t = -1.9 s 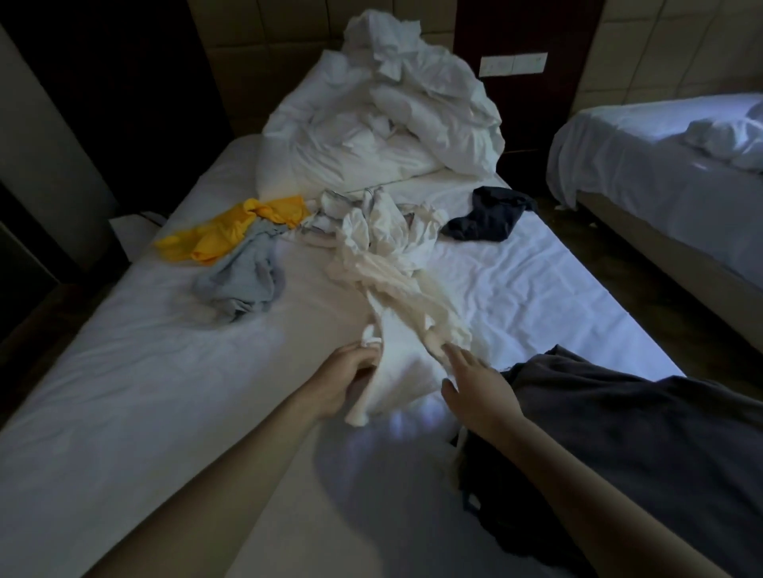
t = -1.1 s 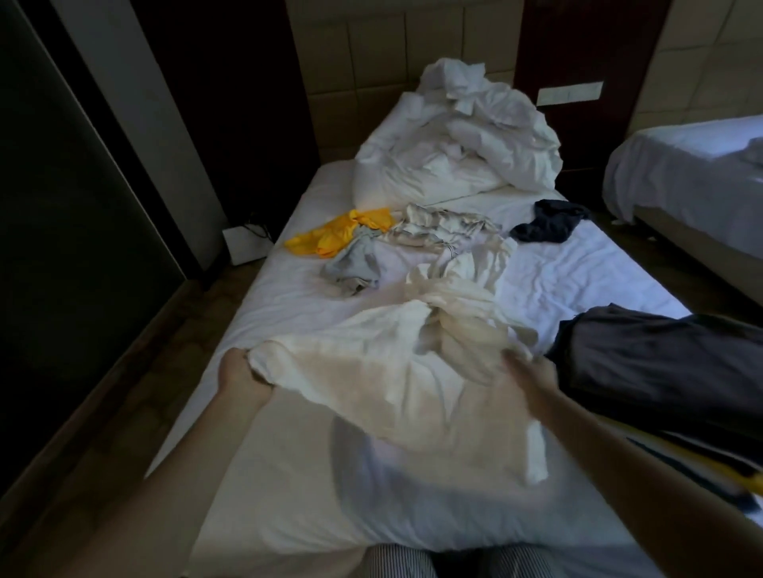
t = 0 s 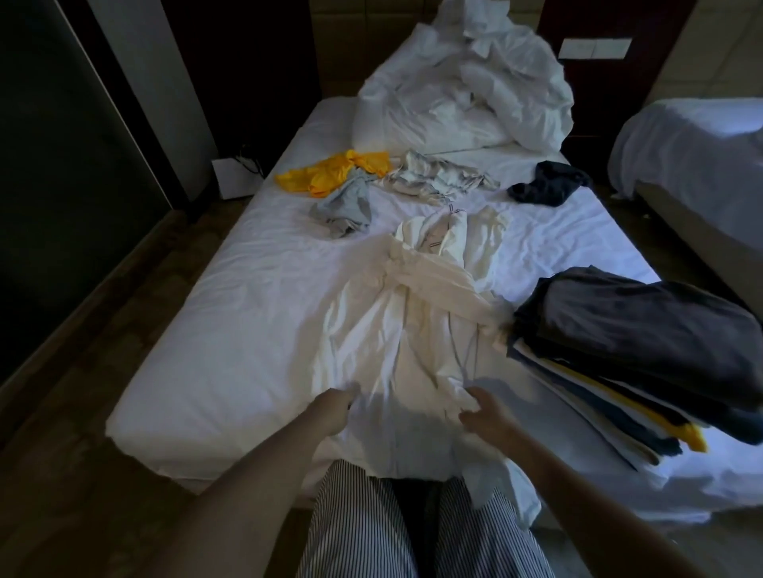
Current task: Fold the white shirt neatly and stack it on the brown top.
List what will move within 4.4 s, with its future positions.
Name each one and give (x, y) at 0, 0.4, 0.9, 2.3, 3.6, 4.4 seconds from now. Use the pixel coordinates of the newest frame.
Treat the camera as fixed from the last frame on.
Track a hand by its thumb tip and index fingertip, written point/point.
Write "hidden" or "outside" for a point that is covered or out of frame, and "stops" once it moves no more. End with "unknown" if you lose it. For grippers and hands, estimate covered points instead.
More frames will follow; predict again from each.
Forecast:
white long-sleeved shirt: (420, 352) (419, 358) (436, 363) (397, 319) (408, 313) (398, 318)
left hand: (342, 407)/(342, 408) (356, 419)/(351, 421) (366, 452)/(371, 456) (296, 268)/(280, 255) (383, 234)/(378, 234) (373, 261)/(359, 261)
right hand: (460, 416)/(460, 395) (484, 393)/(450, 416) (482, 403)/(486, 411) (441, 274)/(450, 255) (439, 250)/(448, 252) (413, 278)/(411, 270)

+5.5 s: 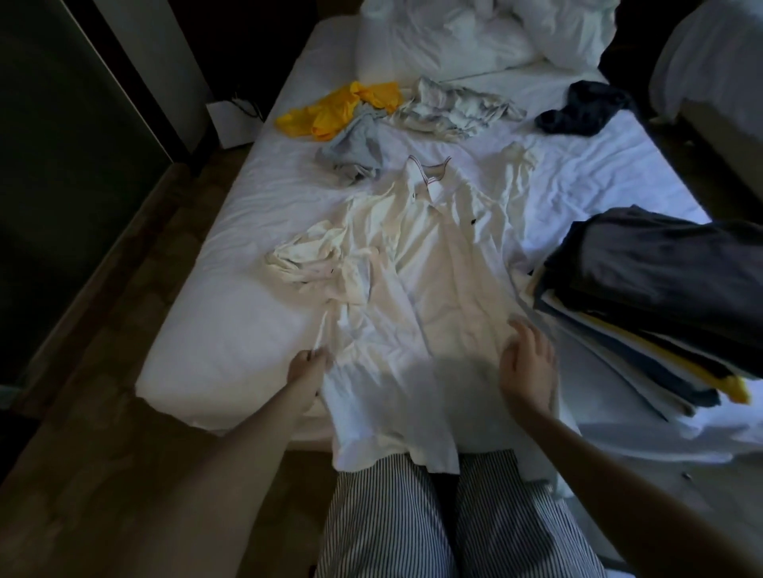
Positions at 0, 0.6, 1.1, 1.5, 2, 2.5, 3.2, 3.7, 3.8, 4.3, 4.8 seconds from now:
white long-sleeved shirt: (423, 310) (419, 329) (429, 325) (430, 326) (430, 326) (435, 325) (438, 330) (440, 323) (441, 320) (440, 300) (427, 301)
left hand: (324, 349)/(322, 361) (305, 385)/(300, 400) (436, 370)/(434, 376) (496, 390)/(487, 391) (449, 344)/(438, 345) (425, 335)/(436, 341) (406, 359)/(401, 349) (407, 308)/(389, 314) (419, 286)/(408, 298) (442, 236)/(448, 239) (395, 228)/(396, 227)
right hand: (516, 343)/(513, 324) (534, 392)/(533, 409) (508, 417)/(504, 412) (498, 420)/(519, 389) (512, 404)/(504, 385) (476, 423)/(475, 424) (543, 402)/(545, 421) (513, 357)/(523, 318) (501, 329)/(504, 296) (464, 290)/(467, 278) (464, 285)/(466, 278)

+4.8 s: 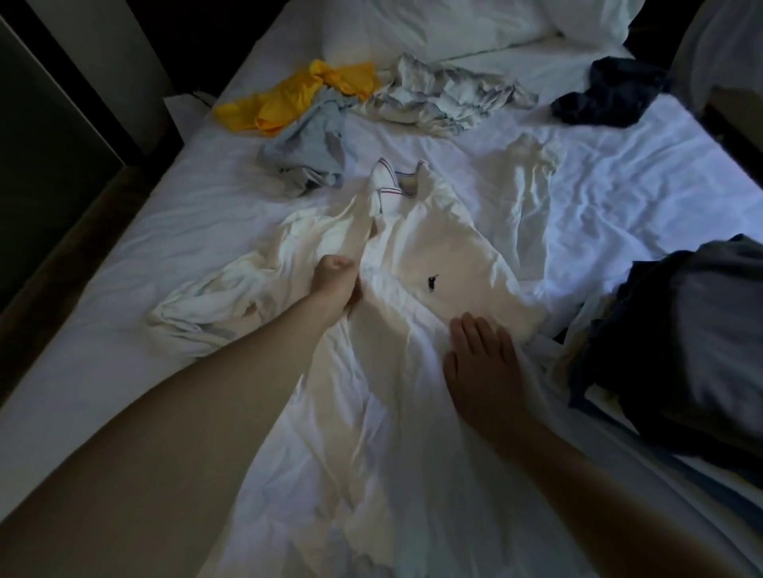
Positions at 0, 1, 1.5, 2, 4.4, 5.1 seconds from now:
white long-sleeved shirt: (399, 375) (347, 447) (413, 472) (422, 366) (428, 384) (428, 376)
left hand: (353, 262)/(356, 260) (180, 278)/(181, 285) (380, 438)/(392, 427) (480, 402)/(467, 394) (299, 286)/(303, 283) (361, 284)/(352, 301)
right hand: (455, 355)/(459, 337) (382, 402)/(375, 427) (467, 462)/(463, 468) (473, 410)/(474, 418) (509, 307)/(483, 338) unknown

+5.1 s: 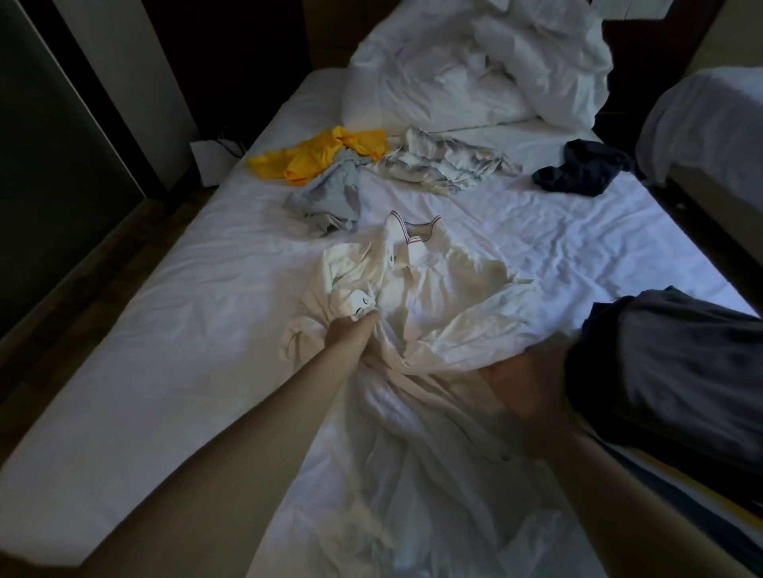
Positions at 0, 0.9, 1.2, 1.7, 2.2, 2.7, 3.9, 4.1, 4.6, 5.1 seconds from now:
white long-sleeved shirt: (429, 393) (406, 447) (408, 472) (403, 466) (412, 438) (410, 371) (421, 483) (415, 574) (413, 560) (412, 552)
left hand: (376, 311)/(367, 326) (275, 460)/(263, 476) (311, 449)/(294, 413) (298, 442)/(296, 448) (362, 355)/(371, 335) (371, 253)/(366, 254) (323, 327)/(334, 316) (304, 513)/(290, 507) outside outside

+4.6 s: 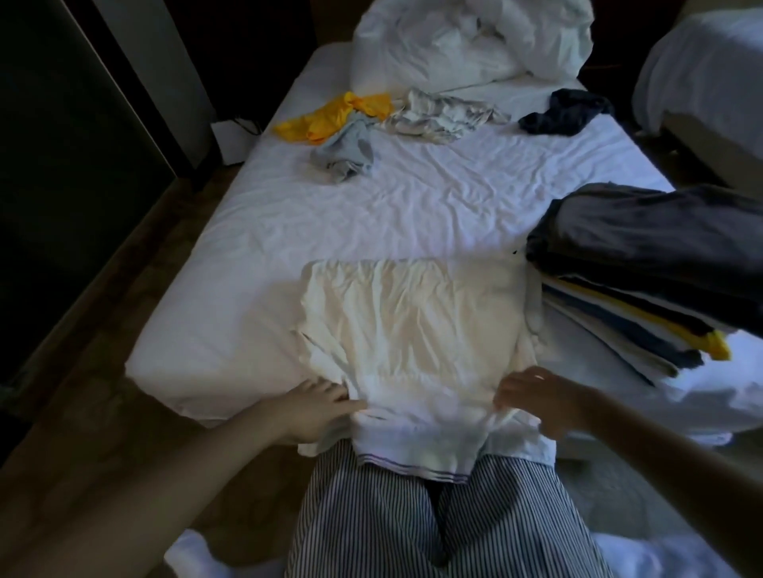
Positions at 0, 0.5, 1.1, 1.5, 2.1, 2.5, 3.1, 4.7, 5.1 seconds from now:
white long-sleeved shirt: (423, 358) (423, 357) (423, 352) (413, 324) (389, 178) (394, 301) (393, 305) (408, 316) (397, 309)
left hand: (331, 421)/(361, 402) (400, 427)/(404, 407) (337, 335)/(305, 359) (312, 275)/(318, 283) (302, 224)/(299, 212) (299, 314)/(295, 317) (332, 288)/(317, 273) (413, 289)/(392, 272) (391, 276)/(382, 275)
right hand: (529, 414)/(489, 398) (468, 398)/(458, 383) (492, 328)/(523, 336) (501, 270)/(499, 275) (484, 187)/(482, 205) (490, 292)/(484, 309) (440, 272)/(459, 250) (378, 348)/(384, 366) (389, 323)/(379, 320)

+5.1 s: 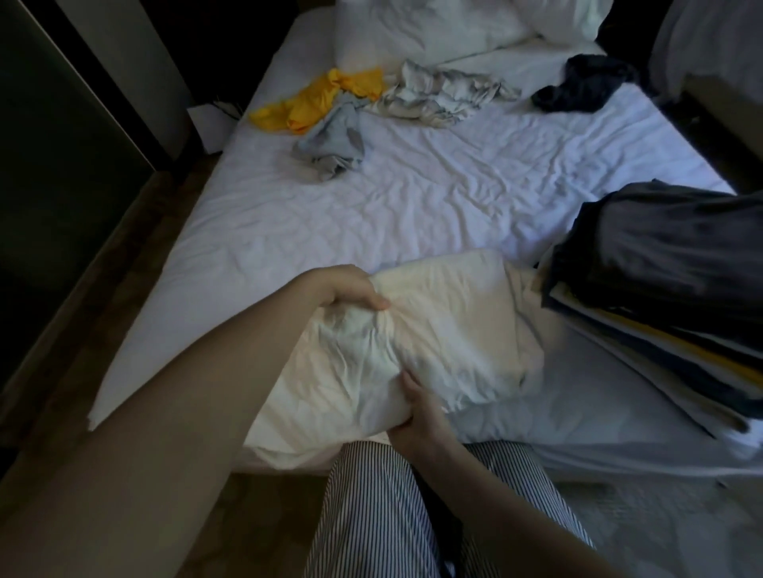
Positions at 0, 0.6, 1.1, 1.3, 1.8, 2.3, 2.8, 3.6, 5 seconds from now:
white long-sleeved shirt: (399, 348) (419, 190) (408, 315) (417, 319) (422, 333) (419, 342) (422, 333) (663, 193) (748, 274)
left hand: (391, 308)/(379, 303) (363, 253)/(361, 236) (359, 305)/(369, 306) (366, 314)/(365, 310) (418, 299)/(420, 260) (414, 312)/(406, 285) (393, 309)/(351, 307) (595, 130)/(581, 159) outside/(757, 204)
right hand: (390, 369)/(379, 364) (465, 251)/(457, 246) (452, 298)/(442, 300) (466, 303)/(467, 322) (413, 291)/(420, 257) (426, 307)/(428, 295) (460, 305)/(504, 299) outside/(747, 167) outside

